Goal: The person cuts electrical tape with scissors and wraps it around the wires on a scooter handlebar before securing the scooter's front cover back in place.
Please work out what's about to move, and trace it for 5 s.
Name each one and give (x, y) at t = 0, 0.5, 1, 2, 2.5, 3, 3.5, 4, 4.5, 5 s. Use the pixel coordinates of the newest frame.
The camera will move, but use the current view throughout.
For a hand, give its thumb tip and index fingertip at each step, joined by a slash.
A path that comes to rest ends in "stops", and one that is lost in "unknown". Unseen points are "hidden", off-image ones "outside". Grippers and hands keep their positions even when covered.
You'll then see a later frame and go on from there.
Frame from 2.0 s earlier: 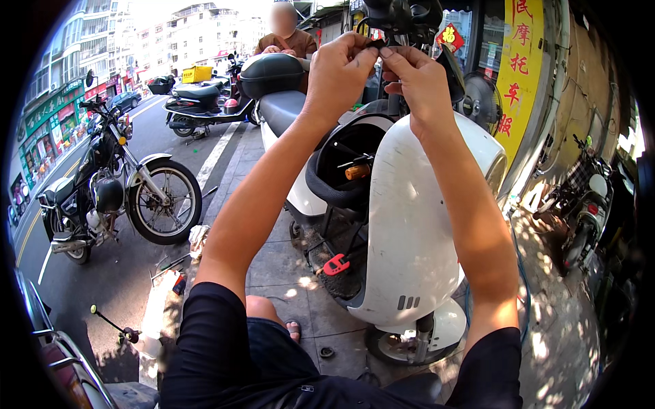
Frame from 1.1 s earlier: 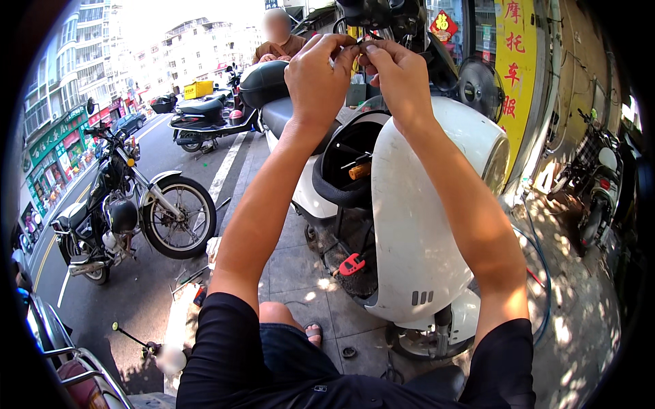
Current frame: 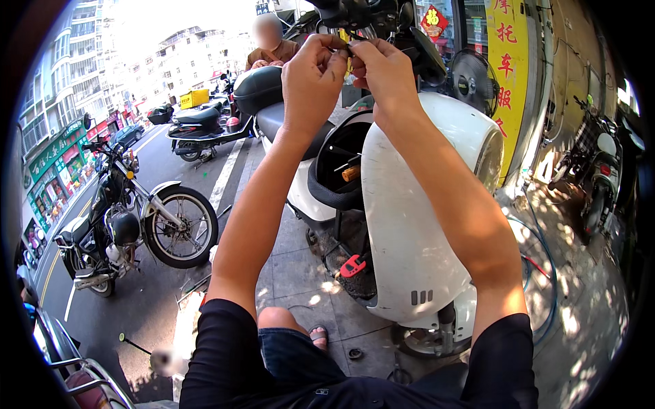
black handlebar wires: (348, 47) (346, 47) (342, 44) (344, 49) (356, 36) (359, 37) (362, 36) stops
left hand: (342, 55)/(339, 49) (344, 56)/(337, 50) (340, 50)/(333, 45) (349, 56)/(349, 54) (346, 38)/(344, 41) (349, 39)/(349, 38) (352, 40)/(355, 36) stops
right hand: (356, 46)/(353, 56) (360, 36)/(351, 48) (348, 45)/(349, 55) (354, 45)/(364, 51) (368, 40)/(371, 40) (370, 41)/(373, 31) (368, 41)/(371, 36) (373, 37)/(370, 28) stops

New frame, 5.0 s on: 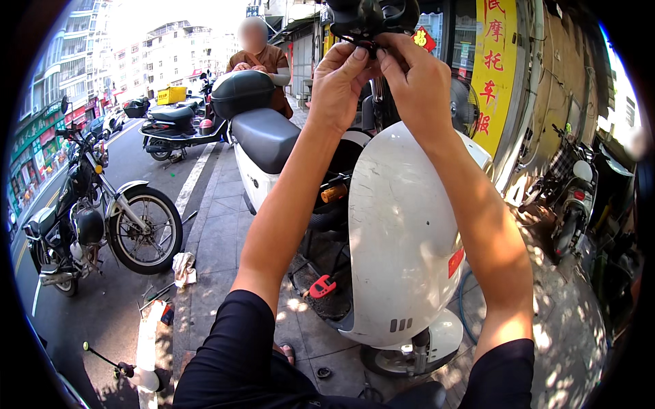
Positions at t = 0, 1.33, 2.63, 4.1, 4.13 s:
black electrical tape roll: (323, 373) (323, 373) (343, 351) (339, 369) (339, 369)
left hand: (358, 50)/(360, 45) (277, 208)/(293, 205) (340, 333)/(353, 338) (354, 349)/(349, 359) (354, 350)/(349, 360)
right hand: (383, 51)/(381, 44) (350, 388)/(344, 383) (364, 362)/(359, 354) (364, 374)/(366, 365) (364, 374)/(366, 366)

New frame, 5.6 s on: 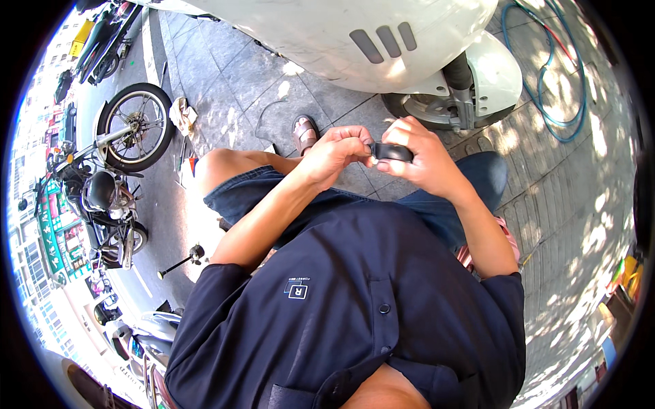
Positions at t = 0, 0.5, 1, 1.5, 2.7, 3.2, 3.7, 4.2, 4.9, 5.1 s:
black electrical tape roll: (394, 152) (444, 153) (322, 85) (359, 159) (347, 127) (349, 111) (351, 118) (355, 133) hidden hidden
black-handled scissors: (416, 156) (416, 156) (416, 156) (416, 156) (405, 157) (389, 174) (375, 156) (377, 163) hidden hidden
strip of black electrical tape: hidden hidden hidden hidden hidden hidden hidden (338, 149) (216, 92) hidden
left hand: (369, 151)/(371, 151) (328, 133)/(340, 142) (271, 187)/(292, 184) (307, 158)/(318, 161) (306, 143)/(312, 140) (305, 129)/(308, 127) (316, 149)/(321, 145) (320, 158)/(327, 156) (182, 114)/(212, 84) unknown
right hand: (383, 168)/(395, 150) (459, 179)/(452, 164) (429, 136)/(433, 123) (354, 185)/(359, 138) (410, 155)/(414, 144) (395, 184)/(371, 172) (378, 143)/(358, 161) (375, 155)/(367, 169) (265, 107)/(224, 6) unknown

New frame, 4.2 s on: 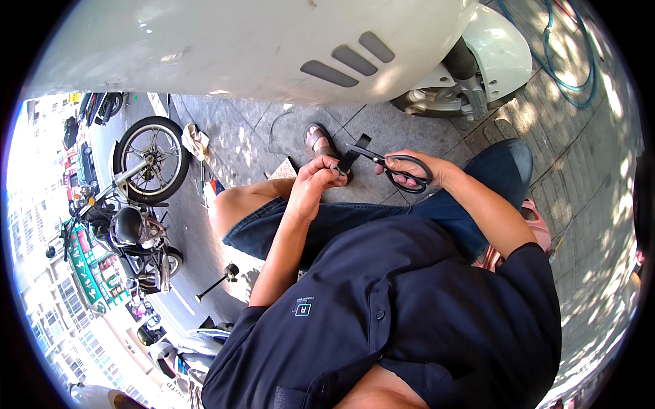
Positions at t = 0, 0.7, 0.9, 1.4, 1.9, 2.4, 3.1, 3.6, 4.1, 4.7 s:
strip of black electrical tape: (348, 161) (166, 209) hidden hidden hidden hidden hidden hidden hidden hidden
left hand: (332, 173)/(338, 170) (151, 225)/(165, 190) unknown
right hand: (388, 160)/(383, 174) (197, 246)/(133, 117) unknown

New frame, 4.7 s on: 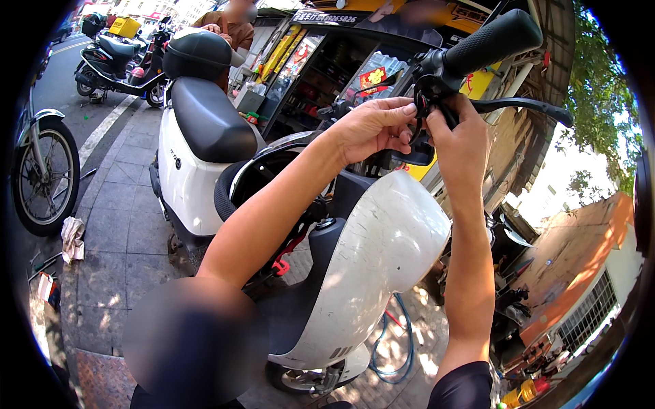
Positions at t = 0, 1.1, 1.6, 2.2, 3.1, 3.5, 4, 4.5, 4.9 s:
strip of black electrical tape: (447, 113) (430, 105) (439, 119) (423, 110) (399, 97) (396, 95) (417, 98) hidden hidden
black handlebar wires: (421, 108) hidden (416, 105) (409, 98) (410, 100) (412, 96) (419, 96) (410, 95) (413, 101)
left hand: (409, 104)/(418, 109) (396, 102)/(405, 95) (413, 108)/(408, 106) (411, 109)/(412, 107) (399, 102)/(407, 103) (403, 103)/(410, 105) (407, 94)/(414, 102) (398, 103)/(403, 97) (409, 94)/(407, 98)
right hand: (435, 110)/(438, 102) (422, 110)/(436, 101) (424, 110)/(433, 106) (410, 108)/(421, 102) (414, 118)/(418, 104) (416, 103)/(421, 108) (415, 105)/(422, 106) (410, 103)/(420, 106) (415, 119)/(414, 113)

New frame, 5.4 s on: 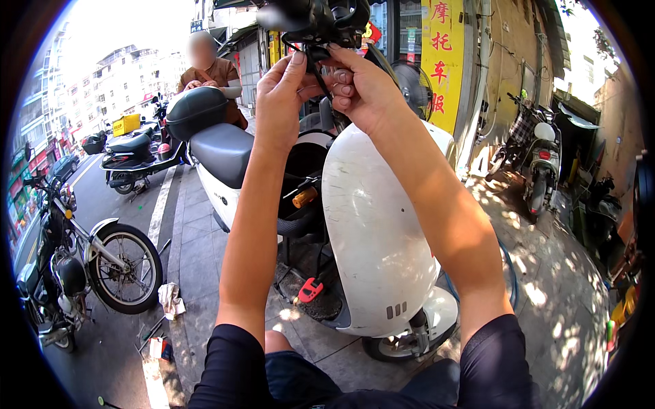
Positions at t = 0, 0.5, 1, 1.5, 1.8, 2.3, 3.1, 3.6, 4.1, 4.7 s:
black handlebar wires: (315, 59) (319, 55) (322, 53) (314, 52) (303, 47) (312, 54) (322, 53) (321, 57) (321, 64) (327, 65)
left hand: (298, 56)/(317, 55) (305, 58)/(314, 57) (309, 57)/(315, 56) (322, 60)/(313, 59) (320, 59)/(315, 62) (302, 57)/(312, 57) (312, 52)/(321, 52) (304, 51)/(324, 54) (294, 54)/(315, 50) (306, 61)/(330, 57)
right hand: (334, 47)/(327, 62) (336, 47)/(336, 55) (340, 44)/(340, 48) (320, 45)/(325, 48) (305, 57)/(312, 55) (321, 60)/(323, 45) (328, 61)/(333, 52) (366, 108)/(367, 103) (356, 114)/(356, 114) (355, 118)/(356, 113)

